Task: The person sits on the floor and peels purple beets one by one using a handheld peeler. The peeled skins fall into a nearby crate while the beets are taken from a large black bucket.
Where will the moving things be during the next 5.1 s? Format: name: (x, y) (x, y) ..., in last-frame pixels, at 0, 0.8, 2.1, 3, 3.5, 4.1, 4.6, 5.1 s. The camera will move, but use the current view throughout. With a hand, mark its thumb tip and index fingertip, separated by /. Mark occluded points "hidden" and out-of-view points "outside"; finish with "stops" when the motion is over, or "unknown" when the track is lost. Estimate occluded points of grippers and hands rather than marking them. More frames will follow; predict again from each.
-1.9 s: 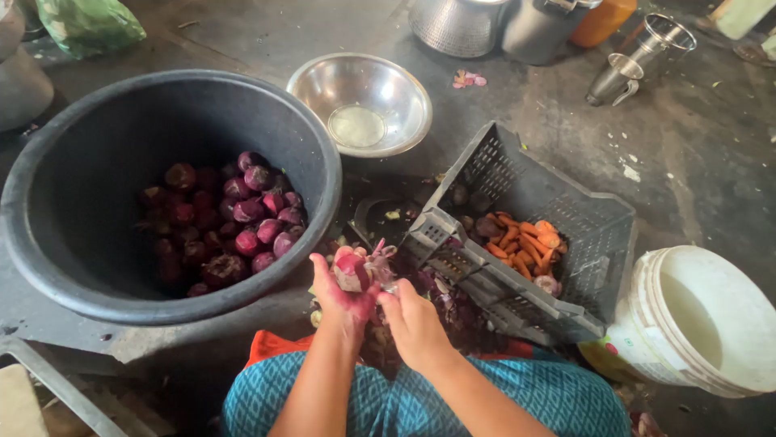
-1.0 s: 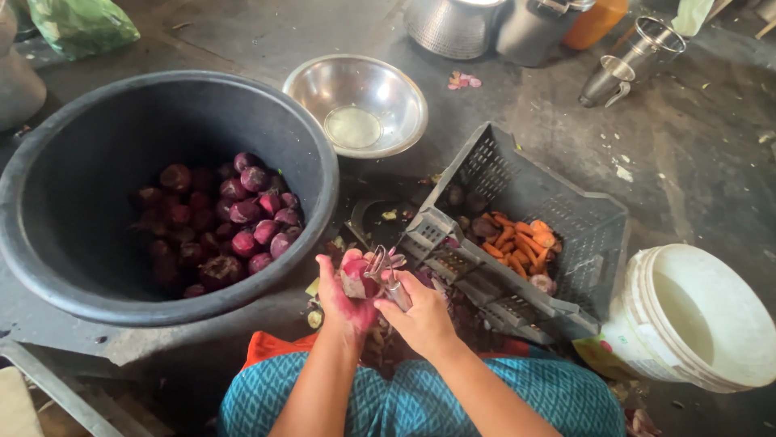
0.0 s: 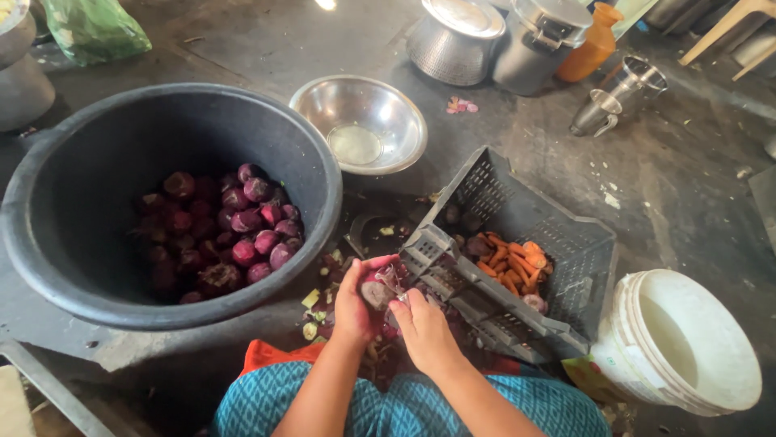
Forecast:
metal handheld peeler: (398, 289) (377, 320) (398, 290) (391, 285) (383, 284) (373, 337) (408, 279) (435, 274)
small purple beet: (380, 289) (348, 280) (365, 273) (372, 278) (366, 277) (347, 276) (378, 280) (418, 273)
left hand: (355, 259)/(390, 258) (308, 264)/(343, 257) (344, 260)/(368, 236) (342, 260)/(375, 260) (326, 258)/(371, 255) (299, 267)/(346, 259) (359, 273)/(371, 241) (354, 247)/(371, 234)
right hand: (394, 302)/(403, 308) (371, 332)/(382, 333) (398, 307)/(403, 314) (381, 300)/(398, 296) (381, 298)/(397, 304) (369, 353)/(384, 348) (380, 304)/(404, 286) (421, 291)/(416, 267)

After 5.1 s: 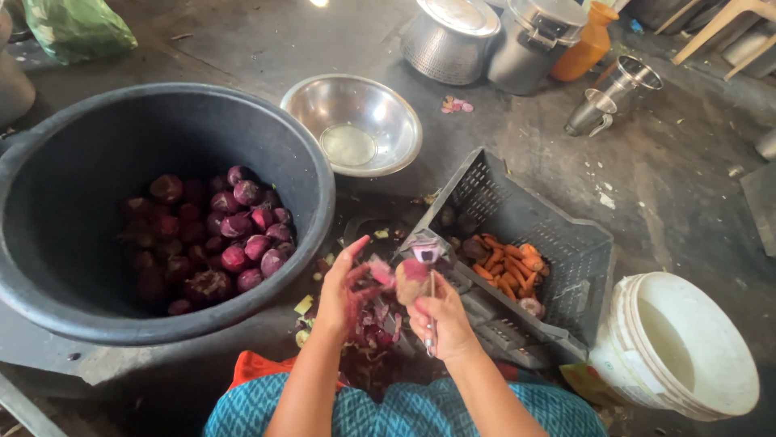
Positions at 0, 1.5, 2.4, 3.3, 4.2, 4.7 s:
metal handheld peeler: (430, 282) (373, 301) (389, 291) (401, 299) (367, 295) (398, 326)
small purple beet: (412, 280) (355, 290) (356, 287) (358, 284) (350, 283) (341, 287)
left hand: (347, 254)/(365, 240) (320, 261)/(356, 271) (305, 263)/(358, 261) (304, 262)/(358, 249) (332, 268)/(354, 258) (314, 268)/(335, 265)
right hand: (416, 299)/(410, 274) (370, 316)/(382, 319) (388, 312)/(398, 313) (401, 317)/(407, 322) (369, 303)/(378, 310) (394, 346)/(399, 352)

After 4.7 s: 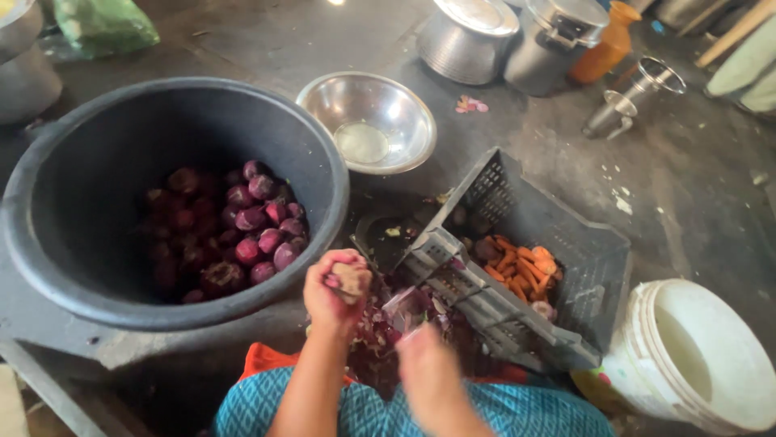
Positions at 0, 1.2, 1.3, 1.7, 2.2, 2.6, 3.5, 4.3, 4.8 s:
metal handheld peeler: (406, 318) (384, 285) (375, 292) (421, 283) (373, 292) (389, 288) (397, 309) (395, 301) (369, 318)
small purple beet: (349, 279) (356, 277) (349, 273) (359, 271) (351, 278) (374, 281) (360, 277) (366, 271) (353, 276)
left hand: (324, 260)/(344, 257) (333, 264)/(351, 255) (323, 260)/(340, 254) (338, 251)/(356, 247) (323, 256)/(338, 260) (352, 256)/(368, 255) (324, 254)/(349, 257) (323, 251)/(359, 241) (311, 264)/(345, 262)
right hand: (402, 338)/(407, 344) (382, 301)/(397, 305) (373, 310)/(391, 312) (419, 299)/(425, 313) (371, 306)/(379, 309) (387, 299)/(396, 305) (396, 325)/(403, 328) (397, 317)/(405, 322) (366, 333)/(378, 336)

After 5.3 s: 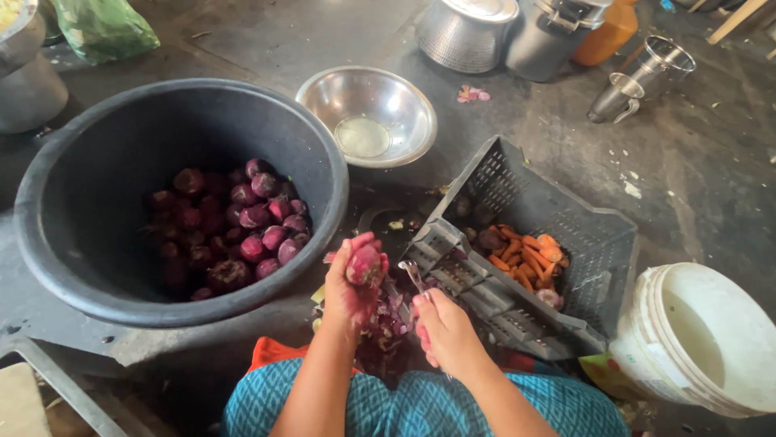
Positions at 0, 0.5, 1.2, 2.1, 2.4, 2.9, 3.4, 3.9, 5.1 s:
metal handheld peeler: (417, 283) (372, 311) (431, 274) (377, 310) (402, 286) (375, 315) (468, 334) (505, 229) (497, 253)
small purple beet: (365, 267) (352, 263) (405, 279) (353, 272) (367, 268) (356, 276) (254, 228) hidden hidden
tapered purple beet: (489, 239) (489, 239) (489, 239) (489, 239) (489, 239) (489, 239) (489, 239) (496, 238) (440, 271)
left hand: (342, 242)/(366, 239) (335, 249)/(355, 245) (378, 249)/(416, 260) (338, 249)/(357, 253) (343, 248)/(365, 242) (333, 255)/(354, 260) (182, 228)/(233, 207) (379, 232)/(381, 224) (421, 253)/(439, 245)
right hand: (419, 299)/(417, 317) (371, 322)/(378, 321) (416, 293)/(416, 270) (375, 324)/(386, 330) (402, 302)/(409, 312) (371, 326)/(384, 325) (465, 356)/(484, 344) (506, 244)/(508, 234) (455, 256)/(462, 253)

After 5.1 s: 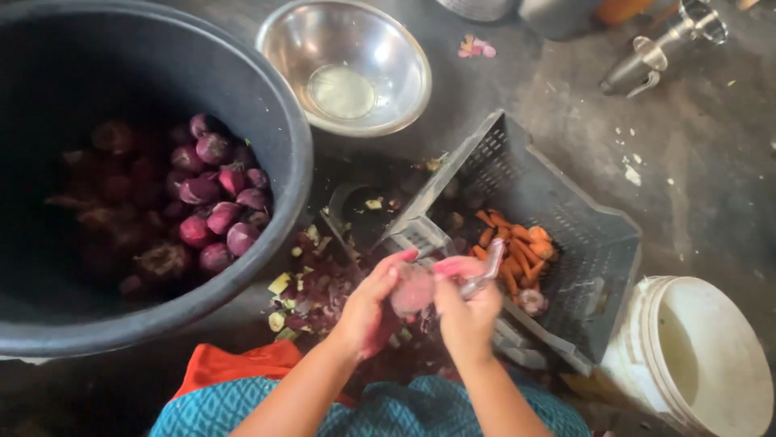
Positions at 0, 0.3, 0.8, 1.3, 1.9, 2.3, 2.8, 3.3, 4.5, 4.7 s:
metal handheld peeler: (483, 274) (450, 273) (400, 299) (364, 285) (339, 332) (342, 285) (340, 326) (334, 289) (337, 297) (317, 371)
tapered purple beet: (412, 289) (378, 265) (333, 286) (333, 286) (314, 272) (315, 270) (304, 267) (300, 274) (311, 283) (299, 271)
left hand: (391, 265)/(415, 252) (348, 241)/(372, 223) (315, 250)/(342, 245) (308, 258)/(346, 240) (286, 249)/(315, 227) (257, 249)/(316, 221) (236, 245)/(290, 236) (226, 259)/(286, 253) (248, 267)/(316, 251) (229, 254)/(300, 242)
right hand: (432, 273)/(440, 271) (442, 289)/(434, 285) (402, 321)/(391, 322) (365, 304)/(374, 315) (329, 347)/(341, 343) (344, 302)/(360, 308) (333, 345)/(347, 342) (329, 310)/(333, 325) (337, 314)/(354, 324) (326, 373)/(344, 377)

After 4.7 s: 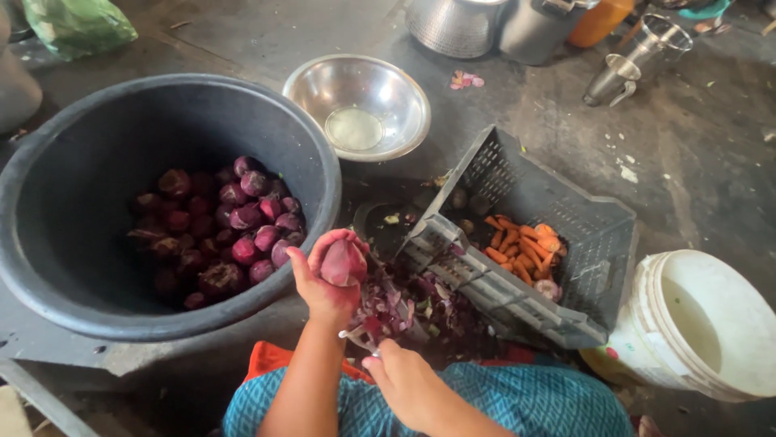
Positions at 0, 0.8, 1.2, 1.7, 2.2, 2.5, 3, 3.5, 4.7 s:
metal handheld peeler: (364, 344) (385, 314) (382, 273) (386, 304) (375, 280) (385, 309) (410, 288) (433, 270) (408, 274)
tapered purple beet: (342, 262) (340, 263) (358, 264) (358, 263) (353, 270) (346, 268) (382, 276) (400, 278) (365, 267)
left hand: (286, 250)/(342, 236) (277, 249)/(335, 236) (334, 248)/(349, 237) (333, 244)/(343, 244) (335, 249)/(341, 252) (332, 247)/(342, 250) (368, 266)/(368, 224) (376, 248)/(414, 232) (342, 250)/(349, 242)
right hand: (372, 343)/(387, 349) (379, 324)/(391, 330) (382, 288)/(393, 295) (384, 317)/(397, 317) (374, 292)/(388, 298) (386, 324)/(405, 321) (393, 295)/(395, 284) (413, 302)/(407, 252) (407, 289)/(418, 299)

